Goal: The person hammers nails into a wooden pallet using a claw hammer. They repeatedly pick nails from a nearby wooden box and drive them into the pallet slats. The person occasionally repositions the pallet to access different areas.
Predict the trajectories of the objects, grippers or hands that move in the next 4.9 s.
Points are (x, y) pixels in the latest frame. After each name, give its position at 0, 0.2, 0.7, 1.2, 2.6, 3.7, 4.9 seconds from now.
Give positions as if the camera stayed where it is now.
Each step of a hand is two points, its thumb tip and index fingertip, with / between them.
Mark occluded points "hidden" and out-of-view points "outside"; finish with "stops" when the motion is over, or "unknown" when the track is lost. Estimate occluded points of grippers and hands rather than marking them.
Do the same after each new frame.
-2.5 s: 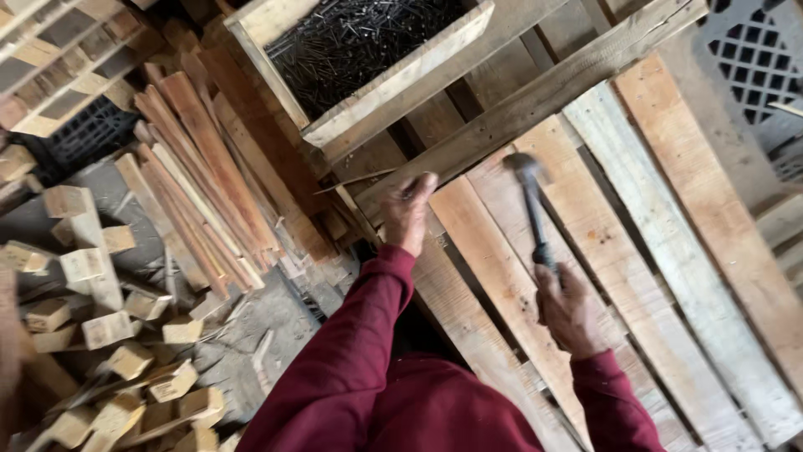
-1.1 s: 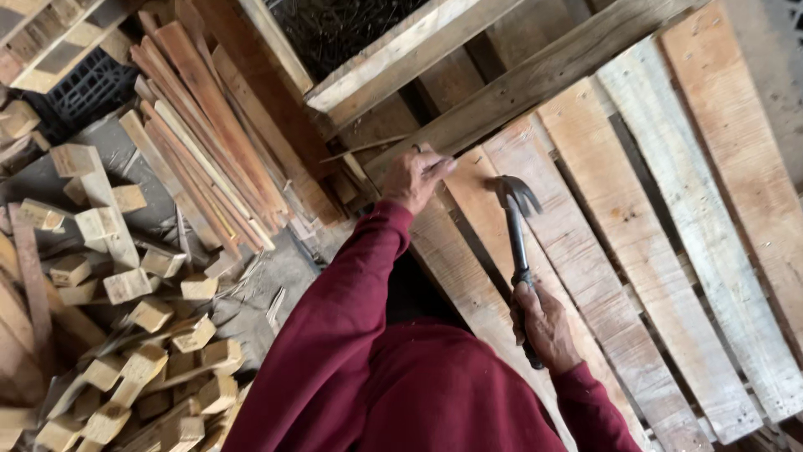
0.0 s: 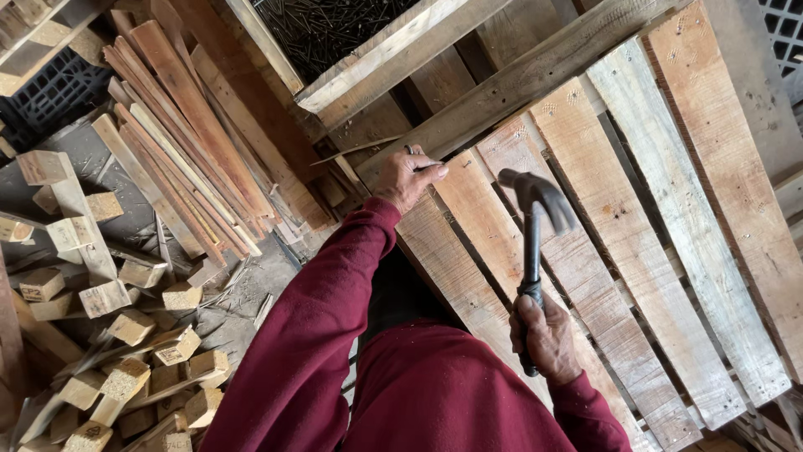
claw hammer with black grip: (532, 257) (504, 261) (731, 347) (785, 366) (521, 240) (498, 249) (782, 260)
small steel nails: (427, 167) (427, 167) hidden hidden (414, 205) (430, 181) hidden
left hand: (446, 165)/(443, 168) (446, 168)/(442, 166) (454, 161)/(433, 156) (454, 163)/(428, 157) (399, 182)/(409, 180) (441, 174)/(439, 168) (386, 142)/(371, 129)
right hand: (525, 294)/(516, 310) (510, 290)/(506, 310) (612, 298)/(587, 283) (662, 310)/(617, 297) (508, 293)/(503, 285) (502, 282)/(499, 289) (655, 246)/(689, 239)

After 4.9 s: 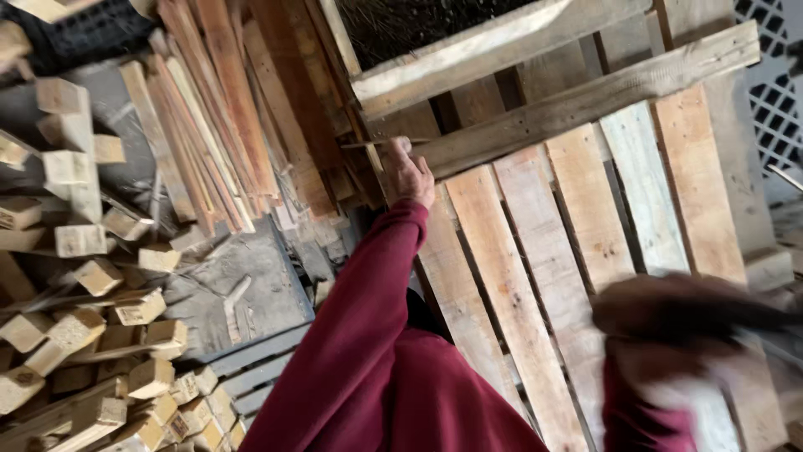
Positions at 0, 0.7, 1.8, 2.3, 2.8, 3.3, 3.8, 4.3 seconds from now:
claw hammer with black grip: (740, 320) (515, 263) (451, 135) (487, 268) (473, 286) (471, 286) (463, 260) (472, 253)
small steel nails: hidden hidden hidden (407, 130) (391, 193) (407, 194) (409, 201) hidden
left hand: (414, 150)/(404, 135) (400, 149)/(396, 116) (406, 40)/(400, 33) (396, 108)/(401, 113) (394, 206)/(389, 197) (410, 197)/(409, 193) (415, 198)/(414, 191) (389, 230)/(386, 228)
right hand: (635, 291)/(665, 289) (537, 287)/(524, 301) (452, 174)/(450, 197) (484, 299)/(481, 311) (476, 318)/(473, 321) (466, 320)/(470, 327) (469, 298)/(471, 306) (484, 286)/(487, 289)

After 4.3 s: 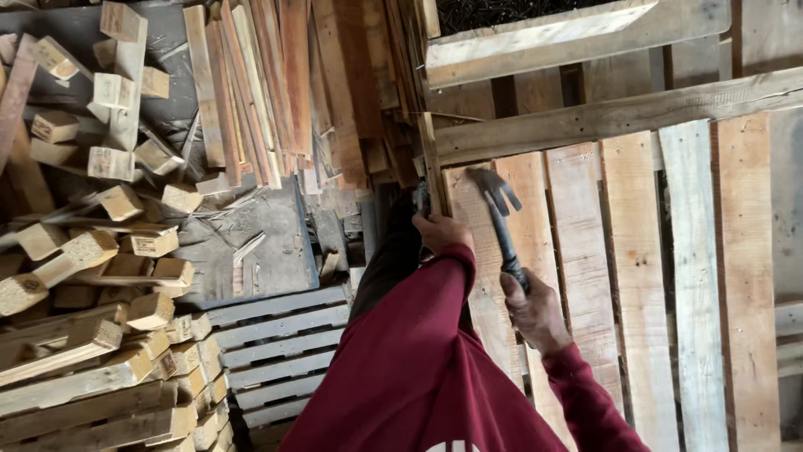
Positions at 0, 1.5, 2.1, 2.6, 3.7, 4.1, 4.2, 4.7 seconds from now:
claw hammer with black grip: (506, 244) (514, 170) (498, 158) (515, 165) (535, 203) (554, 249) (543, 264) (518, 264)
small steel nails: hidden hidden (460, 235) (524, 237) (520, 232) hidden hidden hidden
left hand: (425, 208)/(421, 207) (423, 208)/(423, 211) (458, 238)/(450, 237) (522, 240)/(514, 235) (521, 234)/(523, 228) (492, 180)/(491, 178) (490, 179)/(487, 173) (423, 95)/(423, 101)
right hand: (513, 276)/(513, 282) (550, 194)/(565, 183) (545, 167)/(554, 151) (568, 189)/(573, 168) (569, 230)/(556, 223) (540, 285)/(534, 279) (528, 290)/(525, 281) (503, 295)/(514, 282)

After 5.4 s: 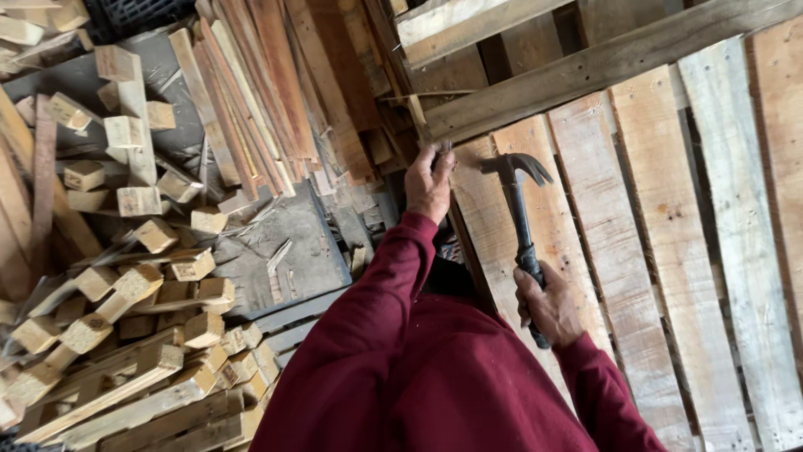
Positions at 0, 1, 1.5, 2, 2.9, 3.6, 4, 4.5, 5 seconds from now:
claw hammer with black grip: (523, 235) (506, 223) (530, 210) (534, 199) (802, 214) (489, 117) (484, 120) (525, 135) (515, 110)
left hand: (451, 149)/(449, 146) (462, 157)/(460, 150) (451, 156)/(445, 142) (429, 195)/(417, 191) (434, 189)/(435, 188) (428, 180)/(435, 182) (430, 182)/(436, 182) stops
right hand: (518, 272)/(517, 277) (513, 257)/(516, 272) (535, 247)/(533, 267) (562, 220)/(553, 243) (733, 229)/(683, 204) (546, 127)/(537, 96) (539, 111)/(520, 94) (562, 162)/(563, 115) (533, 91)/(536, 69)

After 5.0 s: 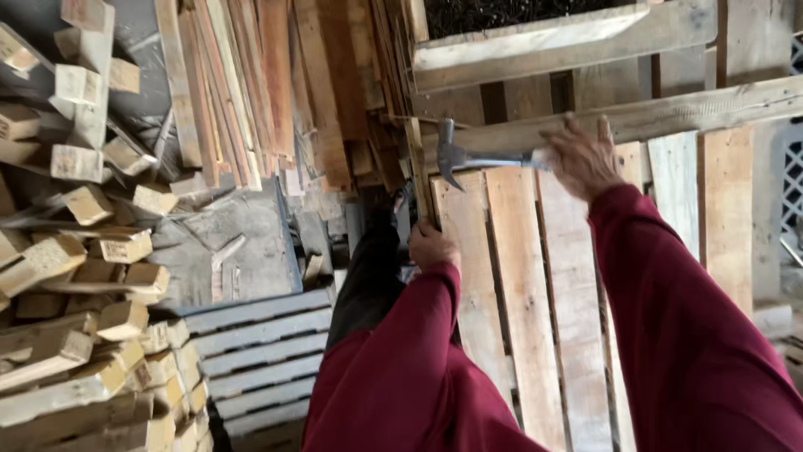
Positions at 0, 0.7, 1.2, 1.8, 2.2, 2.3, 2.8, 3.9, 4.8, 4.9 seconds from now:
claw hammer with black grip: (504, 159) (529, 205) (532, 214) (520, 228) (520, 227) (522, 227) (522, 226) (519, 210) (492, 274) (496, 270)
small steel nails: hidden hidden hidden hidden hidden hidden (454, 12) (412, 170) (439, 190) (440, 189)
left hand: (419, 207)/(424, 209) (419, 211)/(424, 213) (420, 116)/(414, 103) (435, 52)/(431, 51) (467, 63)/(451, 45) (470, 59)/(453, 46) outside (408, 167)/(413, 167) (442, 190)/(443, 182) (443, 192)/(445, 185)
right hand: (524, 147)/(527, 128) (550, 240)/(562, 226) (542, 244)/(567, 222) (531, 255)/(559, 234) (531, 253)/(559, 233) (531, 254)/(559, 234) (529, 252)/(558, 234) (509, 251)/(514, 243) (486, 308)/(486, 317) (494, 311)/(491, 320)

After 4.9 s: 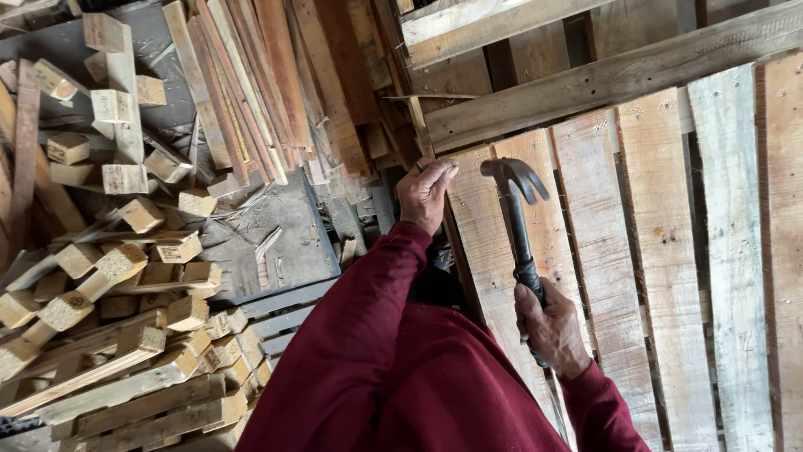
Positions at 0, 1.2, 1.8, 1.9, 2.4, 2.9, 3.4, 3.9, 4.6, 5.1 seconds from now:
claw hammer with black grip: (521, 245) (520, 220) (611, 153) (763, 204) outside (687, 195) (618, 176) (573, 163) (553, 184) (538, 198)
left hand: (456, 167)/(457, 160) (420, 184)/(413, 188) (423, 182)/(420, 183) (424, 181)/(423, 180) (426, 179)/(426, 182) (427, 179)/(428, 181) (429, 181)/(430, 182) (429, 174)/(428, 179) stops
right hand: (520, 289)/(519, 297) (537, 245)/(527, 252) (615, 230)/(601, 227) (680, 241)/(646, 226) (704, 276)/(663, 252) (769, 271)/(731, 249) (756, 240)/(719, 242) (590, 210)/(591, 199) (744, 233)/(721, 211) (562, 244)/(551, 240)

